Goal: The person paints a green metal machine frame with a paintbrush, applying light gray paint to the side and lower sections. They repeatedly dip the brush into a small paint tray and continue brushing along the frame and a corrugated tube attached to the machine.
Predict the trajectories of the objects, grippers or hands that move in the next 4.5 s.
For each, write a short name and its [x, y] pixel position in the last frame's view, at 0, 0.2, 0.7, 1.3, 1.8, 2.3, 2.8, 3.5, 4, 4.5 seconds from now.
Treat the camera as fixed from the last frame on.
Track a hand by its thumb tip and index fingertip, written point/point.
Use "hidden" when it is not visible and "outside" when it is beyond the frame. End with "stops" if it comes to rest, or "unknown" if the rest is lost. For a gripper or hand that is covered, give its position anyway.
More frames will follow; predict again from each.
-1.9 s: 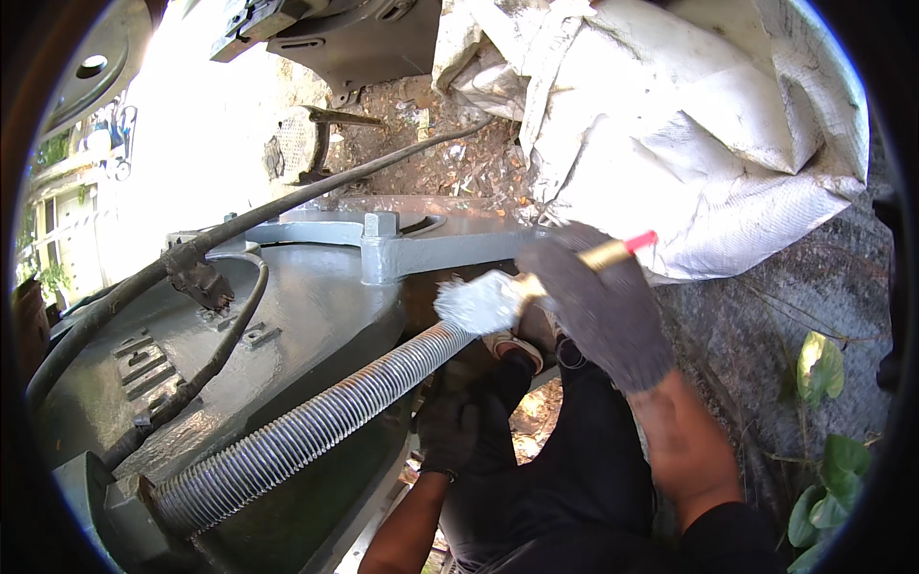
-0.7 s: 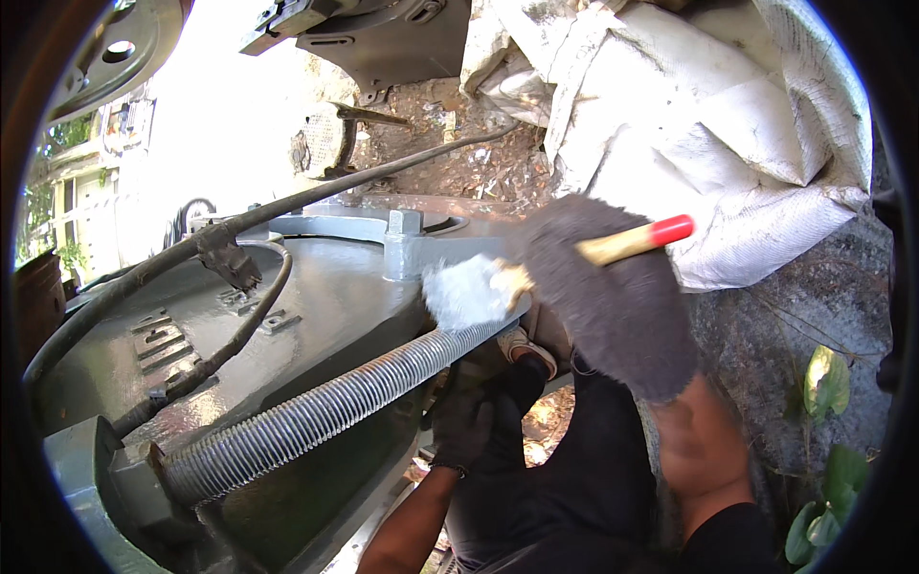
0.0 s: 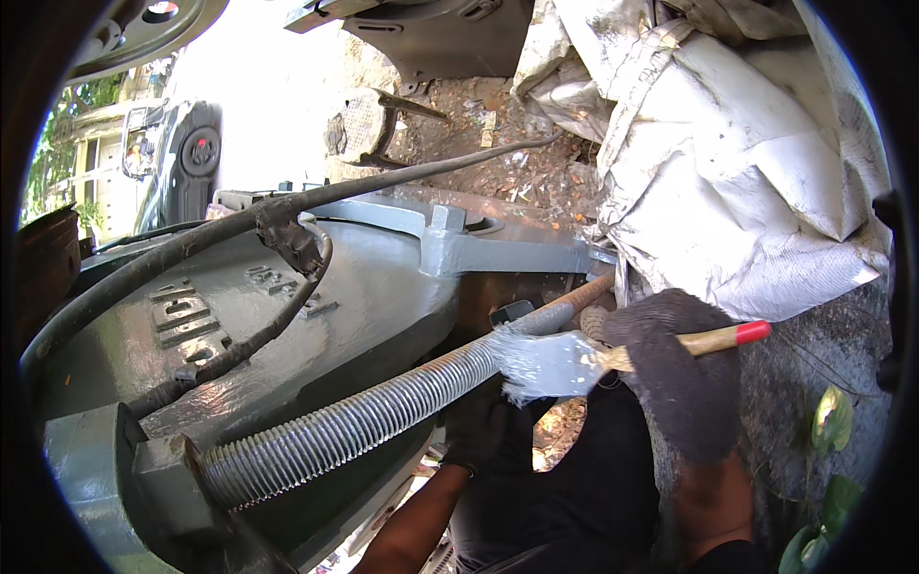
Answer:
wooden paintbrush with red tip: [615, 357] [608, 293] [584, 246] [526, 286] [544, 318] [579, 349] [614, 347] [542, 350] [626, 332] [586, 373]
right hand: [619, 322]/[608, 315] [633, 287]/[615, 275] [584, 252]/[575, 225] [547, 277]/[533, 258] [552, 319]/[537, 290] [585, 333]/[560, 284] [618, 313]/[592, 274] [609, 354]/[602, 322] [634, 346]/[628, 331] [589, 390]/[591, 367]

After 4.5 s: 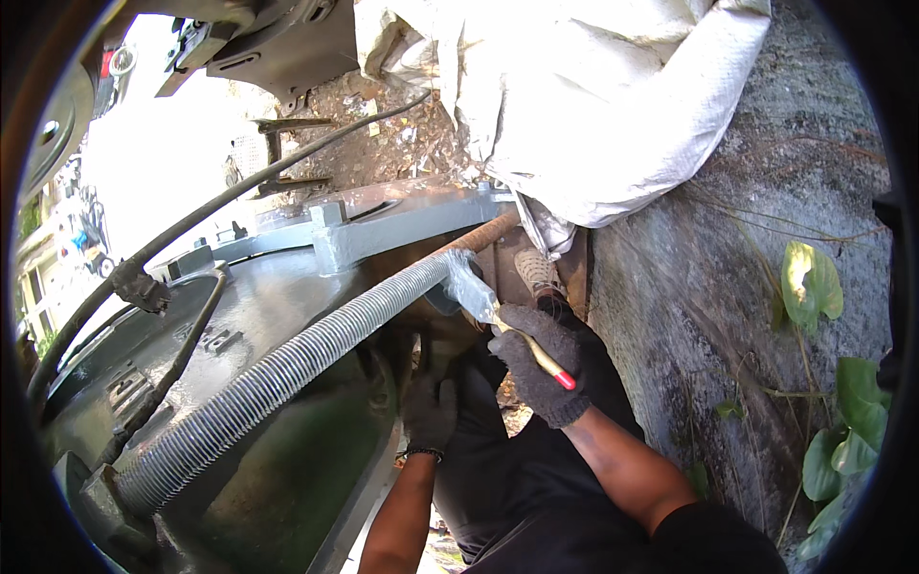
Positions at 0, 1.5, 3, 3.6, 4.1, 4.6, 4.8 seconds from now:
wooden paintbrush with red tip: [500, 319] [501, 304] [501, 241] [506, 229] [503, 248] [501, 300] [484, 326]
right hand: [509, 336]/[503, 310] [510, 315]/[498, 301] [489, 210]/[499, 232] [513, 221]/[514, 234] [507, 244]/[497, 243] [501, 302]/[496, 293] [486, 339]/[481, 325]

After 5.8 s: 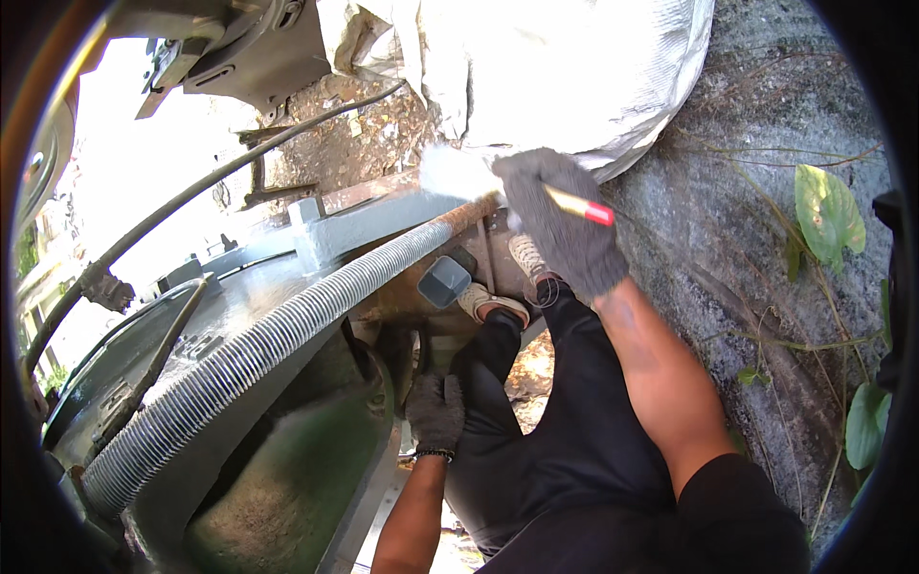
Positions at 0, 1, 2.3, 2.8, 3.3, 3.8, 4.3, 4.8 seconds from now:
wooden paintbrush with red tip: [503, 187] [507, 216] [513, 195] [509, 226] [524, 186] [515, 185] [518, 194] [511, 223]
right hand: [508, 193]/[496, 195] [498, 203]/[493, 207] [504, 183]/[500, 192] [513, 238]/[504, 225] [532, 215]/[520, 200] [526, 204]/[511, 198] [528, 211]/[514, 201] [507, 226]/[497, 220]

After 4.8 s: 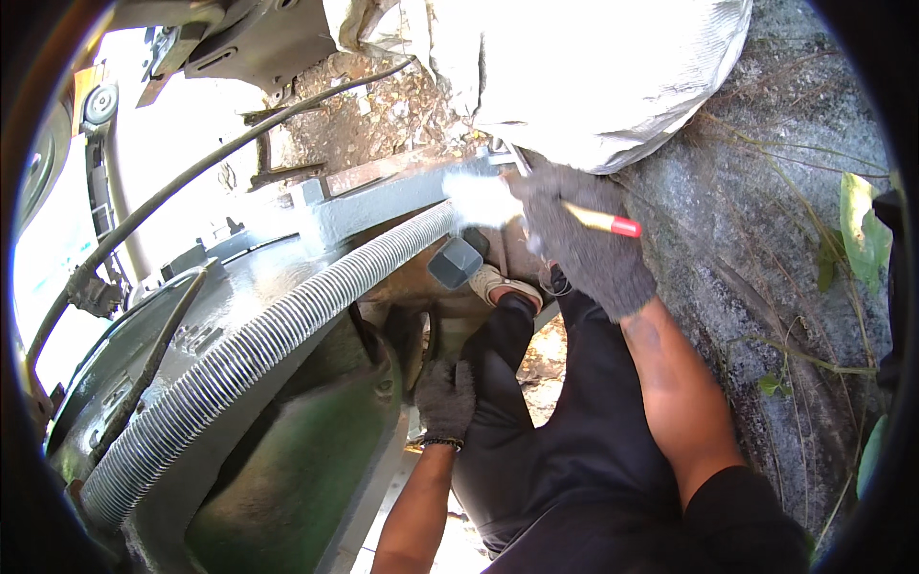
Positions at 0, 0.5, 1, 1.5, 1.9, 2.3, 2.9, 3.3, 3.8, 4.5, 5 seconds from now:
wooden paintbrush with red tip: [528, 208] [499, 171] [493, 186] [500, 198] [492, 203] [500, 202] [517, 235] [503, 266] [453, 257] [518, 246] [454, 279]
left hand: [466, 365]/[458, 362] [466, 362]/[460, 358] [465, 356]/[456, 350] [471, 333]/[460, 317] [590, 340]/[578, 315] [542, 371]/[531, 356] [543, 340]/[542, 327] [534, 393]/[533, 387] [520, 388]/[517, 379] [524, 385]/[522, 375] [529, 392]/[526, 383]
right hand: [524, 210]/[513, 204] [494, 162]/[489, 168] [480, 182]/[475, 189] [487, 193]/[481, 188] [480, 206]/[477, 198] [486, 200]/[475, 200] [519, 239]/[507, 217] [515, 272]/[505, 244] [455, 258]/[453, 240] [534, 255]/[525, 231] [453, 283]/[450, 272]

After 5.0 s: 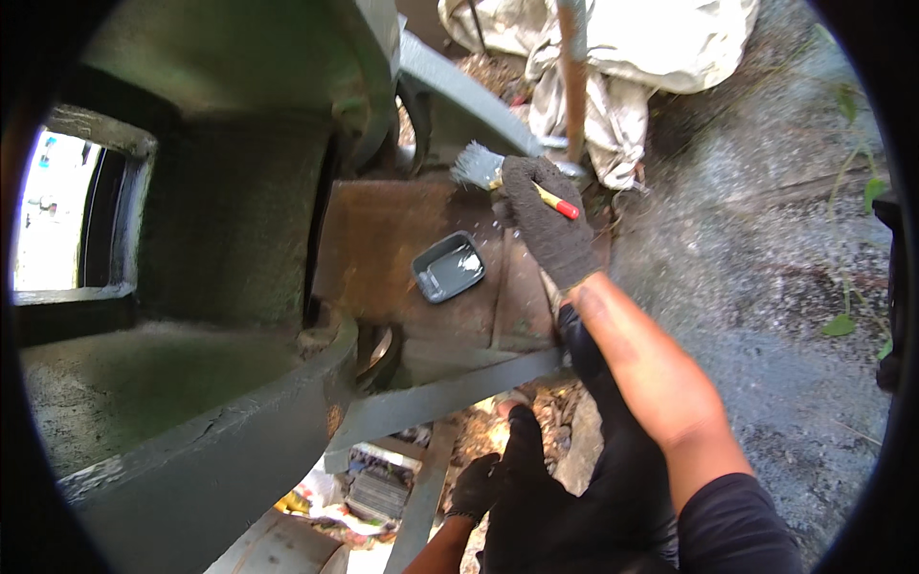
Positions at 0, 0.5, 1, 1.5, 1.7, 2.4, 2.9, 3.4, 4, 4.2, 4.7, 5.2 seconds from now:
wooden paintbrush with red tip: [508, 179] [451, 269] [447, 268] [484, 269] [474, 271] [475, 271] [478, 268] [481, 267] [492, 252] [490, 232] [614, 101] [607, 119]
left hand: [503, 468]/[496, 459] [516, 482]/[512, 478] [516, 485]/[511, 479] [516, 479]/[511, 460] [505, 492]/[496, 463] [530, 527]/[528, 508] [533, 527]/[536, 513] outside outside stops
right hand: [513, 173]/[500, 177] [445, 272]/[449, 271] [443, 270]/[449, 270] [497, 259]/[490, 266] [503, 261]/[491, 272] [479, 259]/[474, 270] [486, 261]/[481, 262] [488, 273]/[482, 266] [506, 240]/[491, 246] [522, 225]/[497, 232] [618, 157]/[612, 107] [606, 153]/[594, 113]

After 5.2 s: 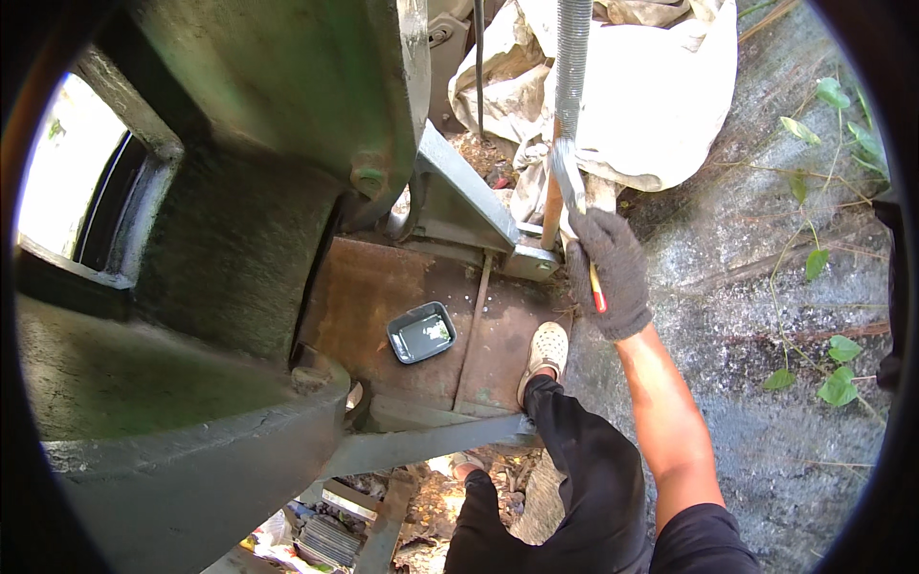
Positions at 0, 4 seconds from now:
wooden paintbrush with red tip: [580, 218] [620, 204]
right hand: [575, 246]/[570, 212] [616, 208]/[608, 185]

